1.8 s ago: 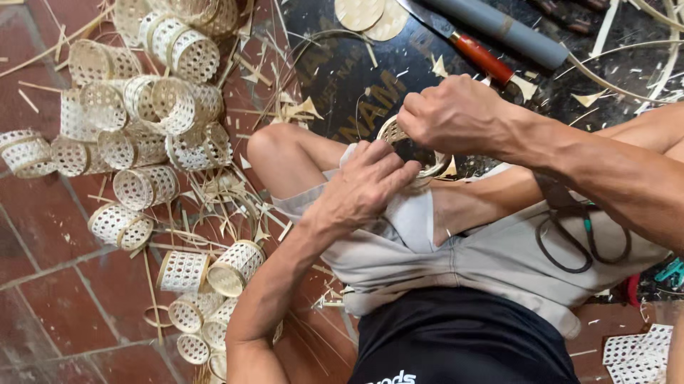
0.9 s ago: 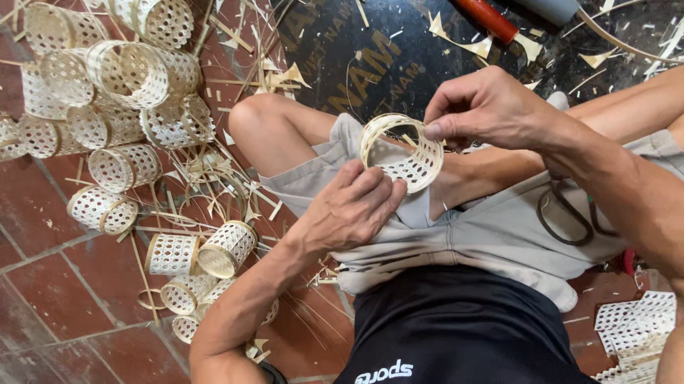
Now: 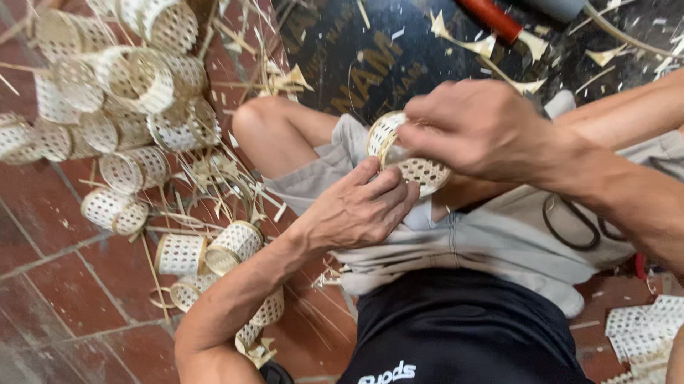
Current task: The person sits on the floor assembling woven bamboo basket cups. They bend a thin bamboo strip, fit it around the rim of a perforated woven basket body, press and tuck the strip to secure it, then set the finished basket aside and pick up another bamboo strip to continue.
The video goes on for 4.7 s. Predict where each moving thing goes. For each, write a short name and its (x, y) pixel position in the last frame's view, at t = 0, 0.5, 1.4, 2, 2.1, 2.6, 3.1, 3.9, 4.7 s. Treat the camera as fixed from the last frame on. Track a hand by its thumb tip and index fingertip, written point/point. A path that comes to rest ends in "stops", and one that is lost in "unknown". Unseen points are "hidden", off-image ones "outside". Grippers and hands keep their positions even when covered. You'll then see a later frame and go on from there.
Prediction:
woven bamboo basket cup with strip rims: (408, 153) (401, 135) (413, 168) (423, 189) (424, 188) (424, 171) (419, 162) (396, 150) (391, 142)
left hand: (394, 214)/(412, 180) (386, 173)/(404, 145) (402, 213)/(410, 187) (418, 247)/(417, 229) (421, 245)/(417, 228) (411, 226)/(421, 201) (411, 200)/(412, 192) (405, 179)/(399, 158) (397, 173)/(389, 151)
right hand: (423, 153)/(420, 130) (427, 168)/(423, 150) (459, 201)/(441, 186) (473, 230)/(456, 226) (470, 230)/(453, 224) (475, 204)/(456, 188) (454, 189)/(458, 172) (437, 178)/(440, 153) (423, 155)/(444, 140)

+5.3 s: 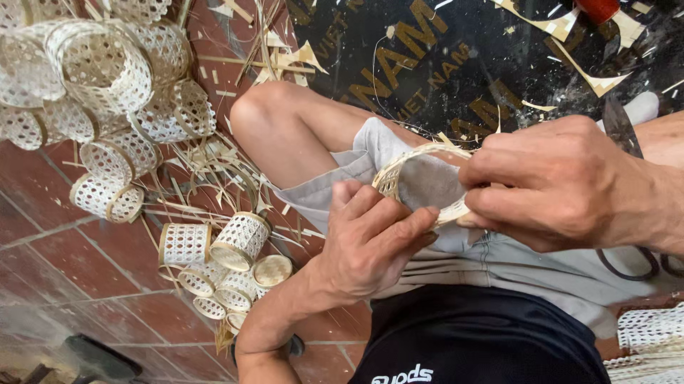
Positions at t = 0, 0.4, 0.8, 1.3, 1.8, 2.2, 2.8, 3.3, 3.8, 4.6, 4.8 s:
woven bamboo basket cup with strip rims: (425, 186) (423, 181) (430, 183) (427, 146) (438, 171) (444, 191) (437, 168) (437, 144) (445, 144) (437, 132) (439, 152)
left hand: (432, 233)/(435, 208) (428, 219)/(429, 193) (430, 221)/(435, 199) (383, 164)/(393, 115) (405, 199)/(418, 156) (428, 234)/(443, 208) (426, 182)/(437, 152) (441, 168)/(441, 147) (422, 189)/(433, 166) (435, 180)/(442, 161) (438, 198)/(449, 175)
right hand: (468, 226)/(482, 199) (473, 216)/(445, 199) (470, 216)/(447, 194) (475, 134)/(458, 108) (471, 182)/(470, 162) (485, 226)/(473, 196) (480, 177)/(468, 151) (480, 150)/(467, 131) (472, 185)/(456, 168) (480, 162)/(463, 155) (485, 191)/(470, 179)

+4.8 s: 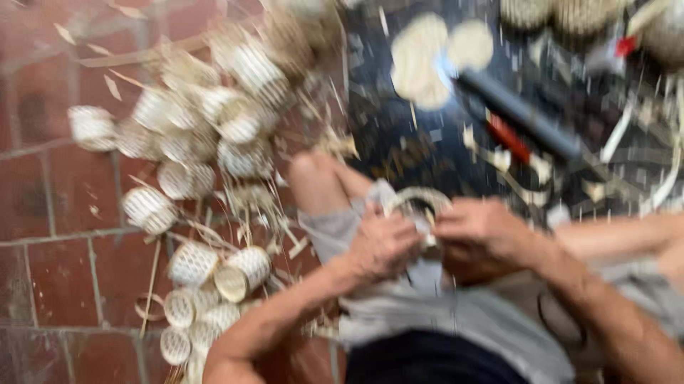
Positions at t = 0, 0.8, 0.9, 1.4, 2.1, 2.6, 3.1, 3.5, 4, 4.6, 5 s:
woven bamboo basket cup with strip rims: (419, 218) (417, 231) (417, 230) (419, 237) (422, 227) (423, 233) (394, 227) (406, 249) (406, 254) (405, 267) (390, 258)
left hand: (415, 253)/(424, 235) (409, 267)/(417, 257) (410, 265)/(418, 254) (404, 279)/(400, 224) (395, 263)/(429, 193) (404, 264)/(425, 198) (423, 266)/(361, 213) (400, 249)/(393, 217) (400, 257)/(407, 231) (393, 252)/(388, 235) (378, 250)/(367, 241)
right hand: (447, 249)/(437, 237) (441, 283)/(435, 255) (441, 271)/(434, 251) (449, 279)/(432, 258) (441, 270)/(430, 256) (438, 279)/(431, 267) (440, 238)/(438, 224) (424, 240)/(432, 236) (430, 240)/(438, 241) (420, 249)/(417, 235) (414, 265)/(409, 246)

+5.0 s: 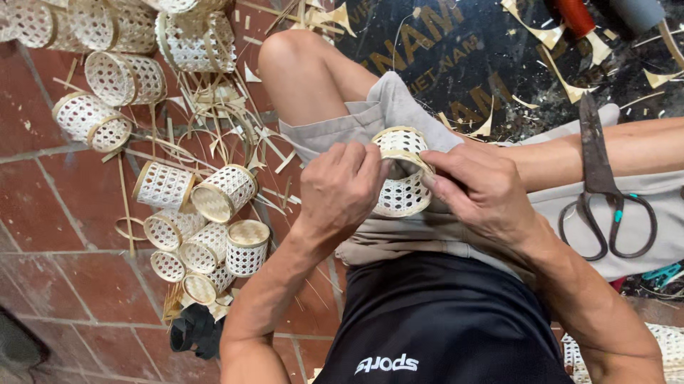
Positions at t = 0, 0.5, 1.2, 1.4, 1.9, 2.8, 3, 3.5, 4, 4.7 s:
woven bamboo basket cup with strip rims: (402, 172) (409, 187) (402, 209) (404, 213) (407, 217) (408, 211) (405, 198) (420, 205) (422, 167) (454, 192)
left hand: (386, 163)/(373, 152) (402, 195)/(392, 185) (408, 252)/(399, 243) (411, 255)/(402, 244) (406, 269)/(404, 265) (408, 247)/(404, 240) (391, 227)/(386, 203) (398, 190)/(395, 171) (392, 137)/(387, 134) (454, 244)/(442, 210)
right hand: (431, 179)/(427, 157) (437, 200)/(443, 183) (424, 248)/(427, 237) (425, 250)/(427, 240) (426, 268)/(430, 264) (432, 249)/(435, 236) (443, 226)/(444, 193) (435, 187)/(441, 181) (456, 131)/(451, 128) (458, 228)/(445, 204)

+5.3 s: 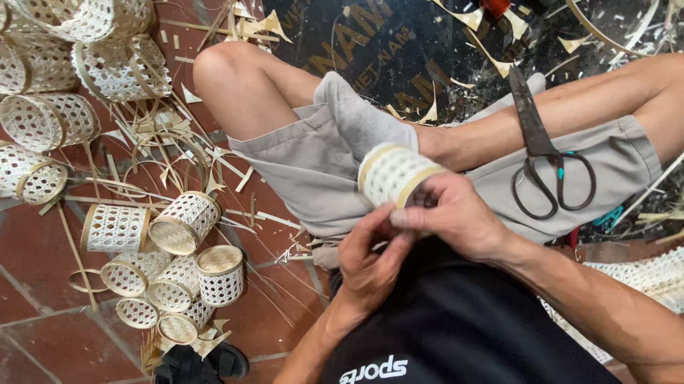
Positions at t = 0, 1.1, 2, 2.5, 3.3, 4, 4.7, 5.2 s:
woven bamboo basket cup with strip rims: (400, 181) (408, 231) (405, 224) (397, 176) (393, 175) (461, 195) (412, 51) (408, 53)
left hand: (416, 234)/(394, 204) (414, 273)/(405, 198) (381, 272)/(398, 177) (426, 210)/(387, 164) (429, 215)/(395, 158) (413, 205)/(409, 180) (371, 68)/(378, 39) (377, 54)/(374, 37)
right hand: (400, 221)/(386, 206) (407, 282)/(405, 264) (395, 193)/(392, 179) (391, 221)/(390, 209) (391, 215)/(396, 207) (454, 155)/(438, 148) (450, 40)/(443, 38) (437, 41)/(446, 31)

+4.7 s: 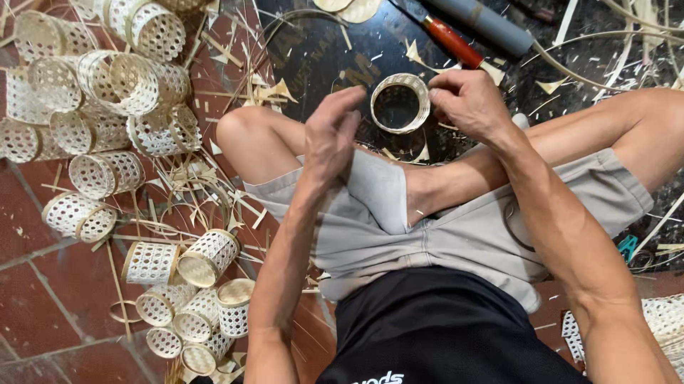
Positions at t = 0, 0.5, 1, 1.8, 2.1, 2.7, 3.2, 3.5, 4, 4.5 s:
woven bamboo basket cup with strip rims: (401, 103) (398, 105) (396, 107) (388, 106) (388, 110) (388, 107) (387, 107) (385, 107) (389, 107) (390, 104)
left hand: (362, 121)/(366, 97) (370, 107)/(368, 93) (371, 102)/(369, 88) (367, 98)/(362, 78) (368, 100)/(364, 85) (367, 94)/(364, 86) (367, 97)/(366, 74) (370, 92)/(378, 79) (366, 112)/(367, 93) (378, 139)/(380, 132)
right hand: (432, 92)/(427, 91) (422, 93)/(429, 85) (412, 85)/(417, 83) (414, 96)/(413, 78) (412, 92)/(417, 87) (410, 88)/(414, 86) (402, 80)/(402, 77) (404, 80)/(402, 77) (410, 100)/(410, 96) (408, 134)/(408, 123)

